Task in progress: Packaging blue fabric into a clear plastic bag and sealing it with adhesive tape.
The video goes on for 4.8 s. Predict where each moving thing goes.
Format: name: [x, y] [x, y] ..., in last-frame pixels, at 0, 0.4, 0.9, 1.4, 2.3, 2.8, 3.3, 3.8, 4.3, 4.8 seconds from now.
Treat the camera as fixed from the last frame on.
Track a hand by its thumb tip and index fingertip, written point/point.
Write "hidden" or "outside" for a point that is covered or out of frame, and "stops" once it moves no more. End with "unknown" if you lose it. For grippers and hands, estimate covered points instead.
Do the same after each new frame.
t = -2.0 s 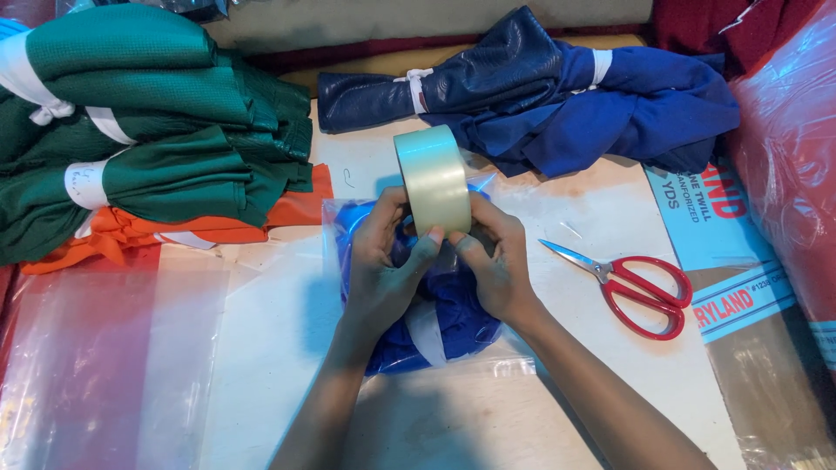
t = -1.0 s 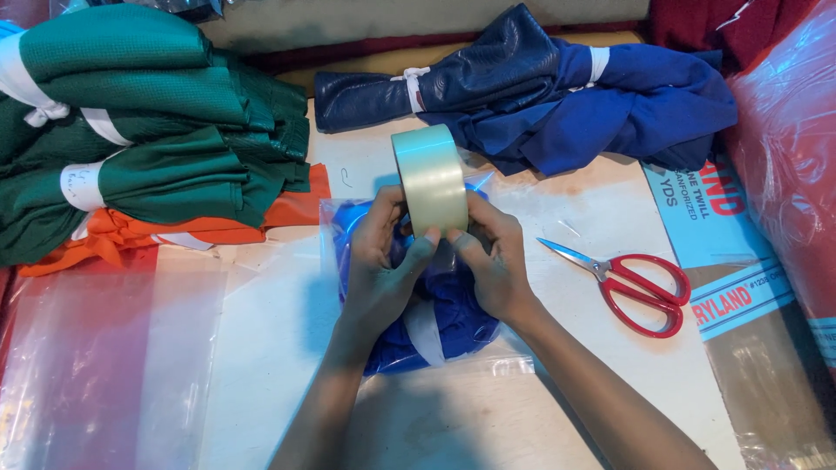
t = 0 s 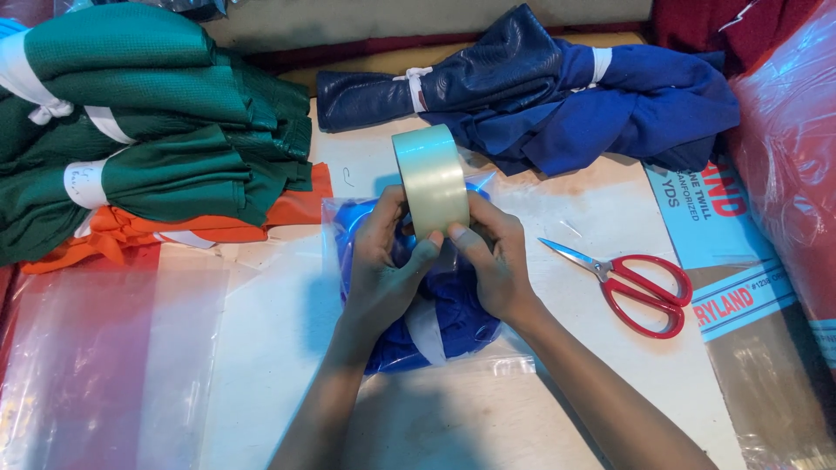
left hand: [440, 229]/[440, 196] [441, 228]/[439, 191] [438, 227]/[440, 196] [443, 229]/[432, 179] [439, 229]/[435, 183] [453, 229]/[449, 187] [443, 224]/[449, 196] [428, 221]/[435, 189] [427, 214]/[432, 193] [426, 211]/[431, 187]

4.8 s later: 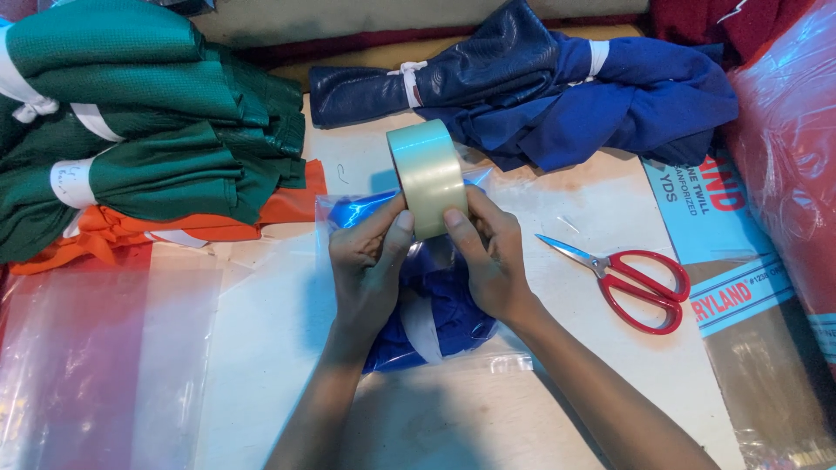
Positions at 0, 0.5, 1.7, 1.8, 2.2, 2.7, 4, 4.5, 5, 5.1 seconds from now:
left hand: [420, 209]/[425, 184] [416, 211]/[425, 186] [397, 210]/[417, 191] [412, 211]/[420, 186] [427, 209]/[423, 181] [416, 212]/[425, 185] [427, 208]/[423, 181] [417, 214]/[421, 186] [424, 210]/[425, 186] [427, 208]/[425, 185]
right hand: [455, 209]/[431, 201] [454, 210]/[429, 200] [444, 209]/[425, 203] [445, 209]/[426, 205] [445, 211]/[425, 210] [446, 210]/[426, 210] [444, 212]/[424, 210] [438, 216]/[425, 211] stops

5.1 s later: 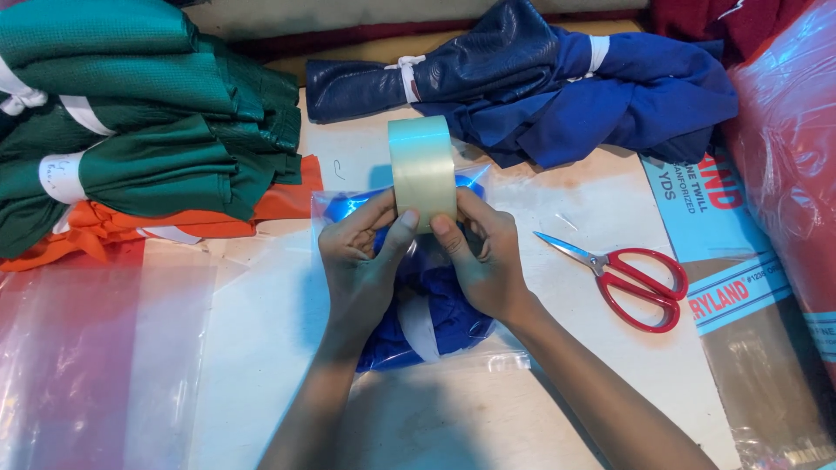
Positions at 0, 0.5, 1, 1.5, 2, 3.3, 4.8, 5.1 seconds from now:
right hand: [434, 215]/[423, 206] [433, 215]/[422, 204] [432, 215]/[421, 205] [434, 215]/[422, 202] [430, 215]/[419, 203] [427, 219]/[419, 215] [420, 222]/[414, 218] [418, 223]/[411, 218]

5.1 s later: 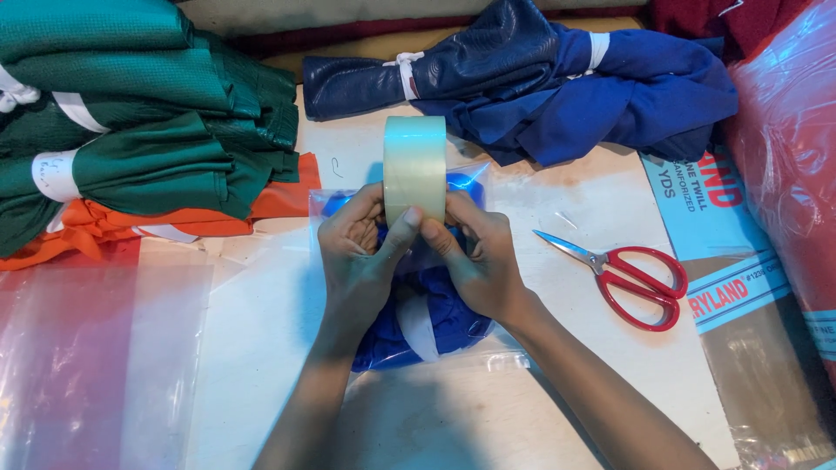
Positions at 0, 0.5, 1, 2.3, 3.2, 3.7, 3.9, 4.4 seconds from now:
left hand: [421, 207]/[421, 186] [424, 210]/[424, 176] [439, 218]/[431, 181] stops
right hand: [416, 221]/[410, 216] [435, 212]/[419, 207] [452, 199]/[430, 194] [452, 200]/[431, 201] [456, 199]/[429, 204] [460, 200]/[428, 201] [461, 200]/[431, 203] [463, 197]/[433, 209]

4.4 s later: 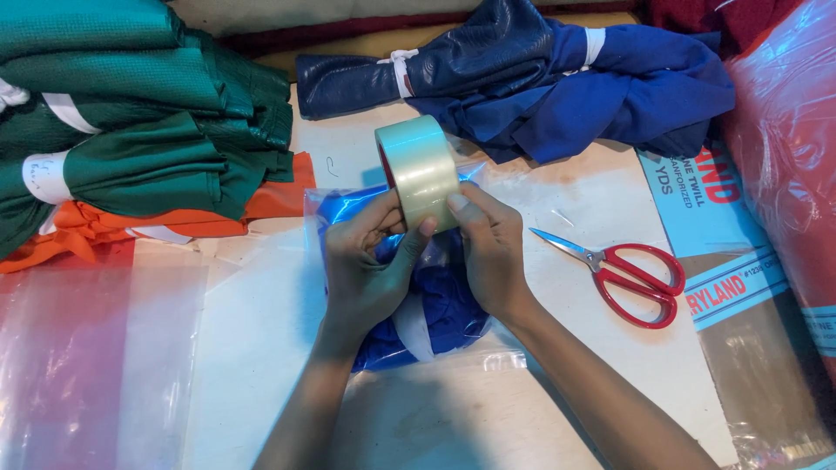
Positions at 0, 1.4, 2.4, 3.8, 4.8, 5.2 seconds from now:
left hand: [432, 217]/[424, 186] [432, 217]/[426, 190] [434, 218]/[427, 188] [425, 216]/[423, 185] [407, 212]/[416, 177] [407, 212]/[416, 181]
right hand: [457, 196]/[428, 208] [457, 197]/[439, 224] [452, 197]/[428, 213] [444, 201]/[425, 196] [433, 213]/[410, 212] [428, 215]/[406, 211]

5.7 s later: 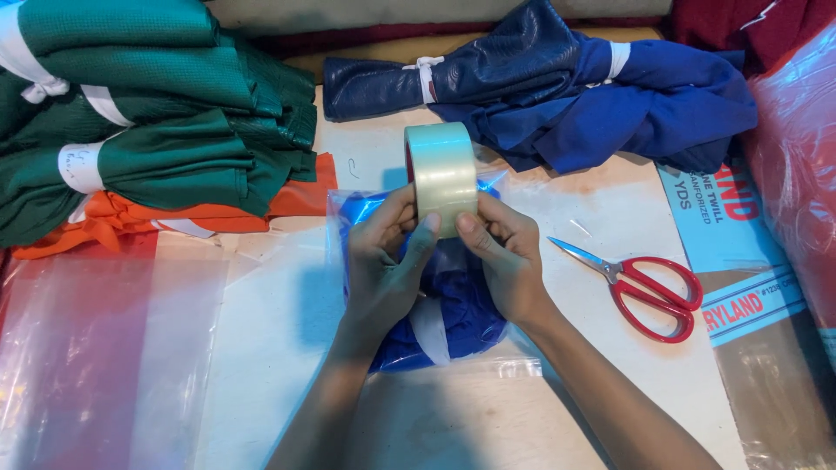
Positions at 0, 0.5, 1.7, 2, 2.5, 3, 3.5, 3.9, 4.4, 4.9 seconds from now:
roll of clear packing tape: [441, 179] [440, 180] [441, 181] [440, 181] [440, 179] [437, 178] [445, 176] [403, 159] [404, 175] [409, 178]
left hand: [432, 215]/[442, 182] [428, 207]/[440, 181] [420, 210]/[438, 186] [417, 208]/[440, 183] [431, 207]/[439, 182] [436, 210]/[440, 186] [445, 217]/[441, 179] [440, 212]/[425, 178] [449, 207]/[448, 176] [449, 216]/[457, 185]
right hand: [464, 209]/[438, 196] [452, 212]/[429, 202] [456, 209]/[434, 195] [457, 209]/[433, 198] [453, 212]/[431, 203] [443, 217]/[423, 204] [464, 206]/[440, 191] [455, 201]/[500, 156] [460, 197]/[458, 194] [468, 195]/[467, 200]

